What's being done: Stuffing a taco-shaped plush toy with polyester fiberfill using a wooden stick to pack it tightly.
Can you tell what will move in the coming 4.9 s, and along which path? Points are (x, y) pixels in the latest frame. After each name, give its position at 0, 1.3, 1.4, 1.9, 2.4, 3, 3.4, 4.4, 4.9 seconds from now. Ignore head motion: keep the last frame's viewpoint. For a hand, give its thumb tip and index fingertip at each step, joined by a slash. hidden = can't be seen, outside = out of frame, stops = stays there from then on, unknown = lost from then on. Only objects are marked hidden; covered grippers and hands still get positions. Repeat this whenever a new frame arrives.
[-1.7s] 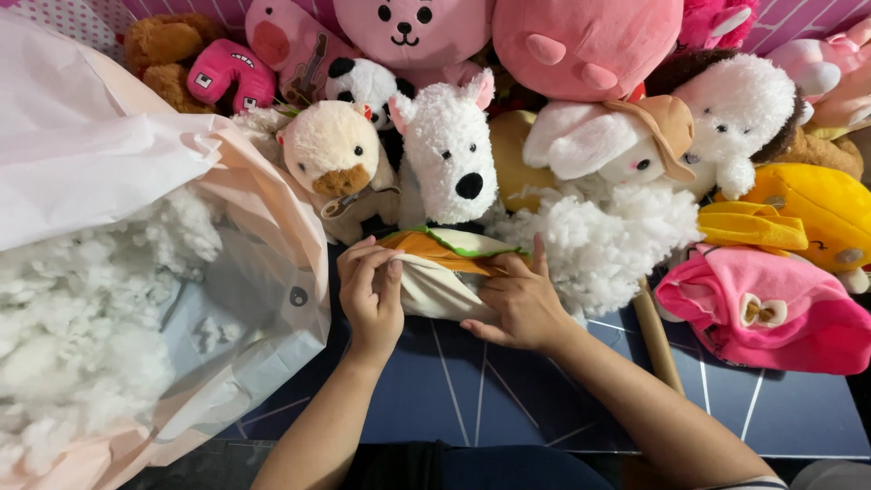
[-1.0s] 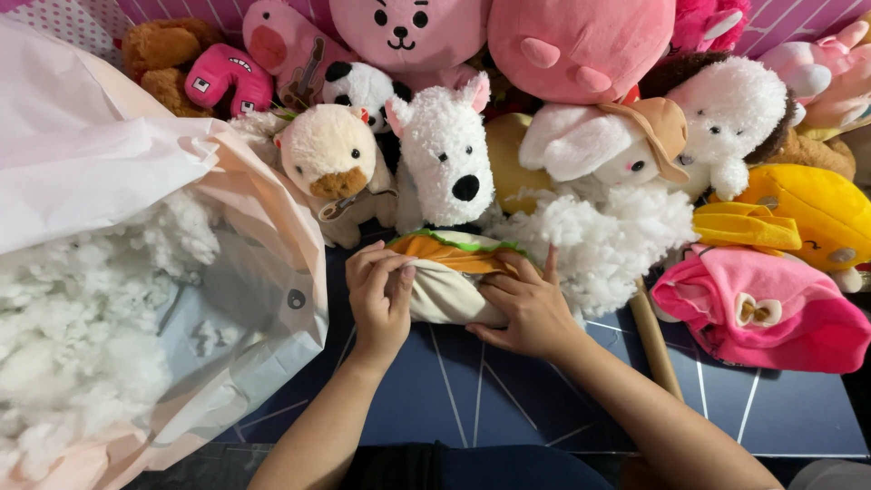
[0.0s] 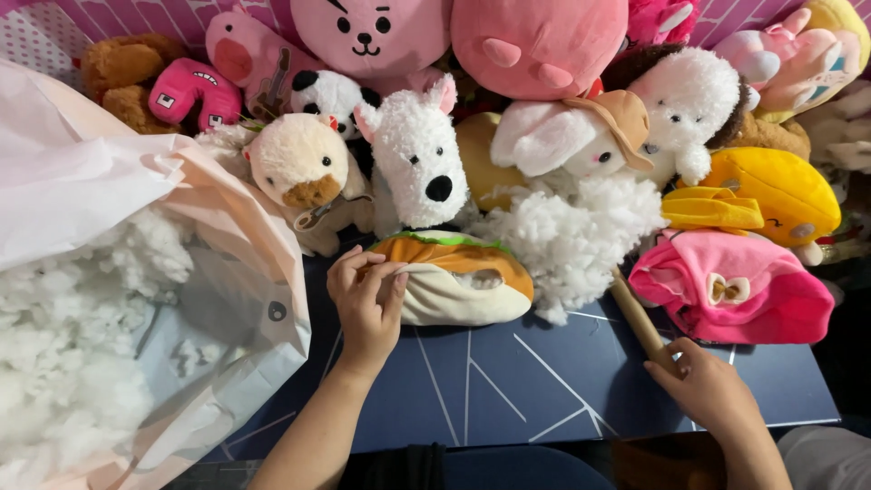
taco-shaped plush toy: (452, 279) (440, 276) (439, 276) (441, 282) (435, 286) (434, 285) (435, 285) (444, 279) (444, 277)
brown tube-shaped stuffing stick: (644, 327) (507, 271) (486, 265) (468, 247) (447, 244) (456, 253) (439, 254) (510, 289) (532, 281)
left hand: (402, 274)/(403, 265) (401, 269)/(399, 264) (401, 271)/(400, 267) (393, 265)/(385, 268) (398, 267)/(391, 271) (397, 269)/(388, 268) (377, 261)/(372, 265) (401, 268)/(405, 265) (398, 266)/(389, 243)
right hand: (648, 367)/(663, 363) (523, 265)/(531, 259) (491, 256)/(498, 255) (448, 249)/(455, 242) (427, 256)/(446, 242) (435, 255)/(448, 251) (428, 265)/(435, 248) (520, 287)/(517, 281) (568, 271)/(563, 269)

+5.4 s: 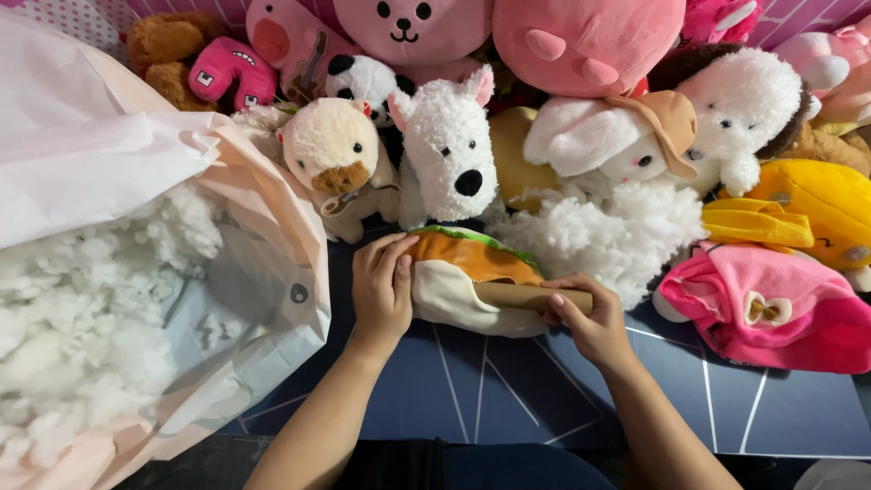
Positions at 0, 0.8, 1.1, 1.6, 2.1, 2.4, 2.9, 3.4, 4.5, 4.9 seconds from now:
brown tube-shaped stuffing stick: (531, 297) (525, 312) (546, 310) (540, 289) (537, 297) (532, 295) (514, 281) (500, 290) (495, 314) (528, 295)
left hand: (403, 254)/(417, 237) (405, 253)/(416, 238) (415, 258)/(422, 233) (417, 261)/(422, 241) (417, 266)/(436, 246) (429, 267)/(436, 246) (435, 268)/(437, 260) (443, 273)/(449, 263) (400, 254)/(411, 237) (400, 259)/(411, 234)
right hand: (545, 299)/(540, 288) (531, 318)/(529, 297) (565, 327)/(563, 306) (555, 294)/(547, 276) (561, 305)/(554, 289) (552, 300)/(543, 285) (520, 273)/(511, 262) (485, 288)/(480, 274) (497, 322)/(493, 306) (559, 303)/(554, 287)

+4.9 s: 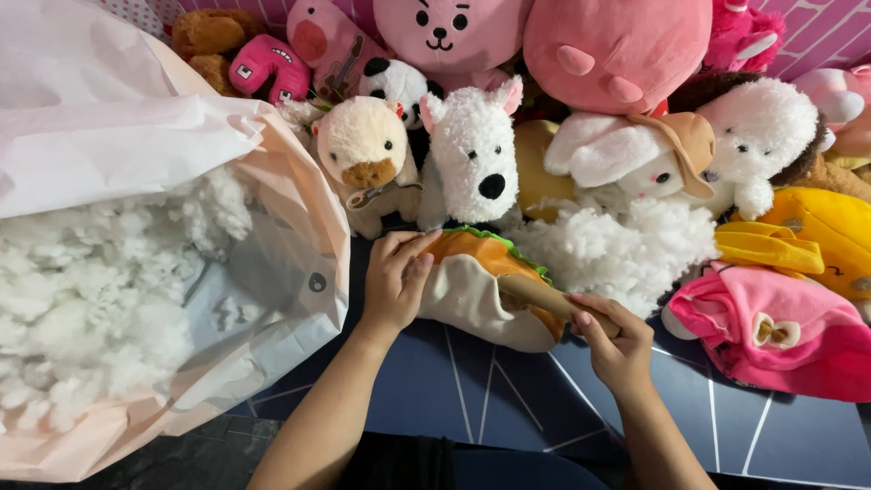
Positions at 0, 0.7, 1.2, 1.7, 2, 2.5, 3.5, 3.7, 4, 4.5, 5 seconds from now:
brown tube-shaped stuffing stick: (547, 299) (523, 302) (526, 299) (593, 286) (621, 289) (630, 280) (627, 280) (627, 290) (604, 284) (606, 279) (601, 277)
left hand: (427, 254)/(438, 232) (428, 253)/(435, 258) (436, 262)/(436, 233) (429, 245)/(416, 224) (439, 242)/(422, 241) (427, 252)/(435, 240) (412, 251)/(415, 223) (417, 252)/(403, 221) (421, 245)/(417, 226) (420, 265)/(425, 232) (422, 274)/(431, 242)
right hand: (577, 309)/(573, 293) (522, 297)/(512, 284) (515, 301)/(515, 283) (640, 278)/(654, 281) (696, 292)/(703, 290) (710, 290)/(718, 294) (701, 284)/(709, 284) (693, 287)/(704, 287) (652, 278)/(656, 283) (659, 272)/(665, 276) (655, 270)/(662, 273)

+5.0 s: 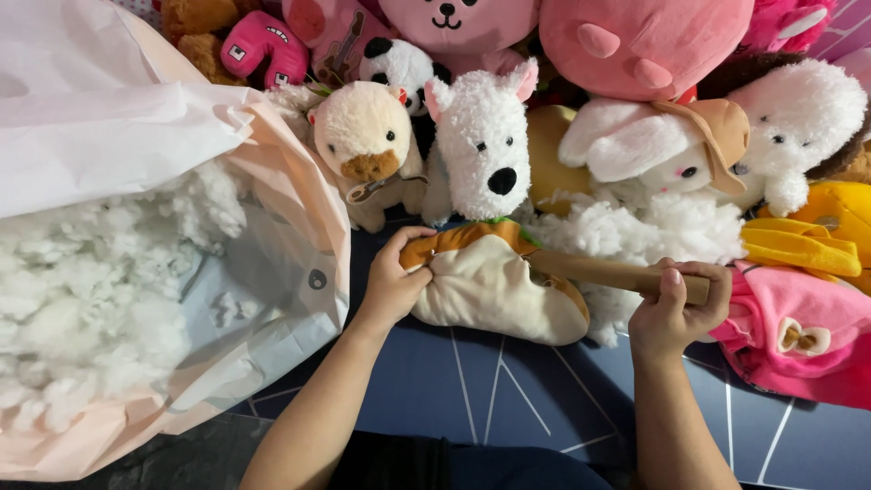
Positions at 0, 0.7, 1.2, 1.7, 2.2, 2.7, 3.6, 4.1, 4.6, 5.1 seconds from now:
taco-shaped plush toy: (494, 282) (496, 280) (493, 279) (498, 280) (499, 298) (501, 292) (505, 301) (499, 314) (506, 311) (491, 310)
brown tube-shaped stuffing stick: (616, 276) (587, 264) (586, 268) (577, 271) (556, 291) (584, 284) (589, 278) (555, 334) (602, 327) (557, 343)
left hand: (426, 271)/(434, 237) (442, 253)/(434, 224) (445, 253)/(436, 230) (452, 259)/(439, 230) (473, 283)/(462, 258) (453, 263)/(445, 247) (469, 308)/(458, 245) (475, 307)/(461, 251) (460, 296)/(449, 227) (455, 270)/(437, 228)
right hand: (676, 271)/(683, 274) (635, 254)/(632, 256) (620, 259)/(622, 259) (613, 260)/(607, 263) (561, 282)/(560, 272) (611, 274)/(624, 262) (620, 254)/(605, 258) (543, 344)/(547, 313) (611, 332)/(613, 314) (546, 356)/(553, 328)

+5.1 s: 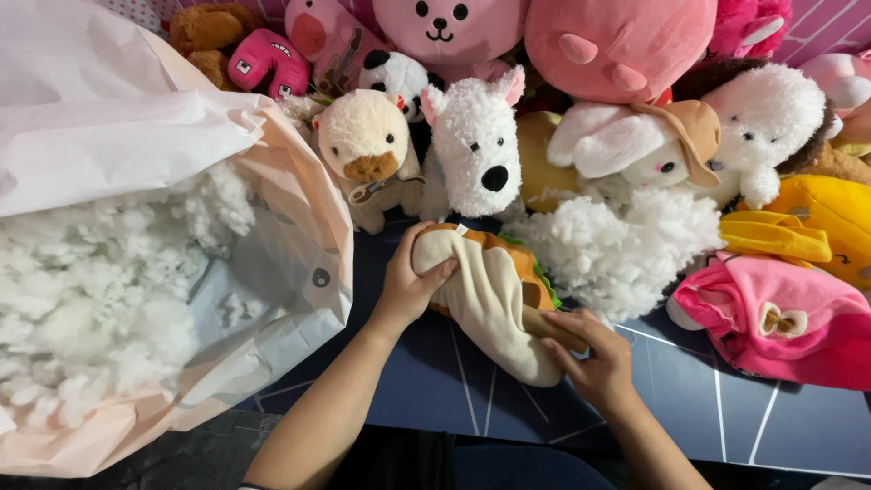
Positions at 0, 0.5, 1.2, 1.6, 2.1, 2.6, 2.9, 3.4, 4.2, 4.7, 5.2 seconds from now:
brown tube-shaped stuffing stick: (553, 329) (567, 323) (558, 301) (556, 284) (589, 288) (565, 306) (562, 306) (558, 317) (522, 331) (548, 308) (560, 301)
left hand: (455, 262)/(436, 225) (444, 245)/(434, 217) (412, 236)/(418, 216) (442, 251)/(433, 226) (444, 253)/(439, 231) (442, 246)/(434, 229) (425, 244)/(434, 232) (413, 239)/(429, 231) (424, 245)/(413, 221) (435, 242)/(430, 220) (421, 236)/(412, 218)
right hand: (543, 342)/(549, 315) (556, 324)/(557, 300) (547, 306)/(549, 281) (539, 281)/(534, 262) (597, 288)/(591, 277) (562, 298)/(555, 294) (565, 293)/(557, 301) (550, 316)/(546, 297) (504, 335)/(511, 313) (526, 312)/(534, 285) (539, 310)/(551, 281)

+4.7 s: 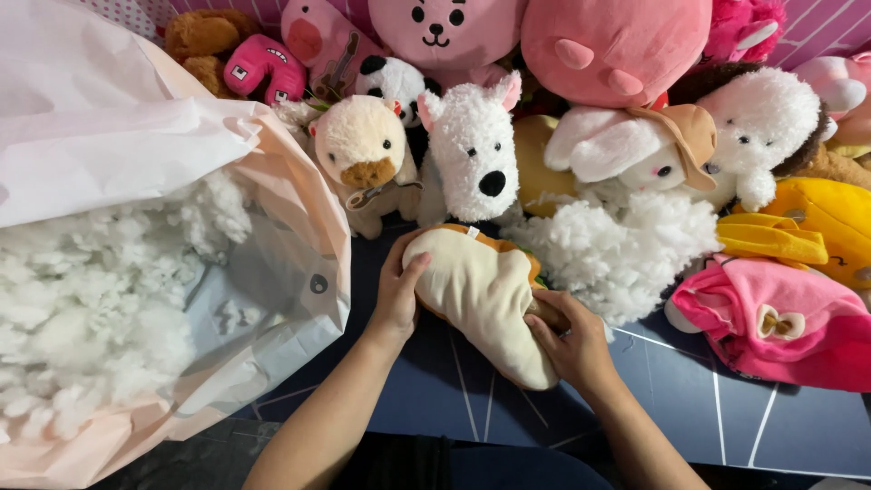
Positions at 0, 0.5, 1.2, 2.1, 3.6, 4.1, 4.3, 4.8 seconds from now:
taco-shaped plush toy: (479, 299) (475, 295) (485, 291) (501, 307) (502, 323) (498, 288) stops
brown tube-shaped stuffing stick: (547, 313) (559, 305) (589, 298) (573, 294) (561, 294) (657, 297) (704, 301) (756, 277)
left hand: (433, 247)/(428, 225) (420, 241)/(410, 223) (422, 252)/(411, 238) (442, 264)/(446, 235) (461, 296)/(467, 276) (443, 264)/(441, 251) (426, 252)/(440, 250) (430, 262)/(444, 253)
right hand: (525, 317)/(533, 290) (538, 314)/(549, 285) (593, 311)/(603, 288) (562, 295)/(565, 275) (546, 298)/(544, 277) (708, 313)/(707, 301) (777, 321)/(768, 323) (763, 325)/(779, 308)

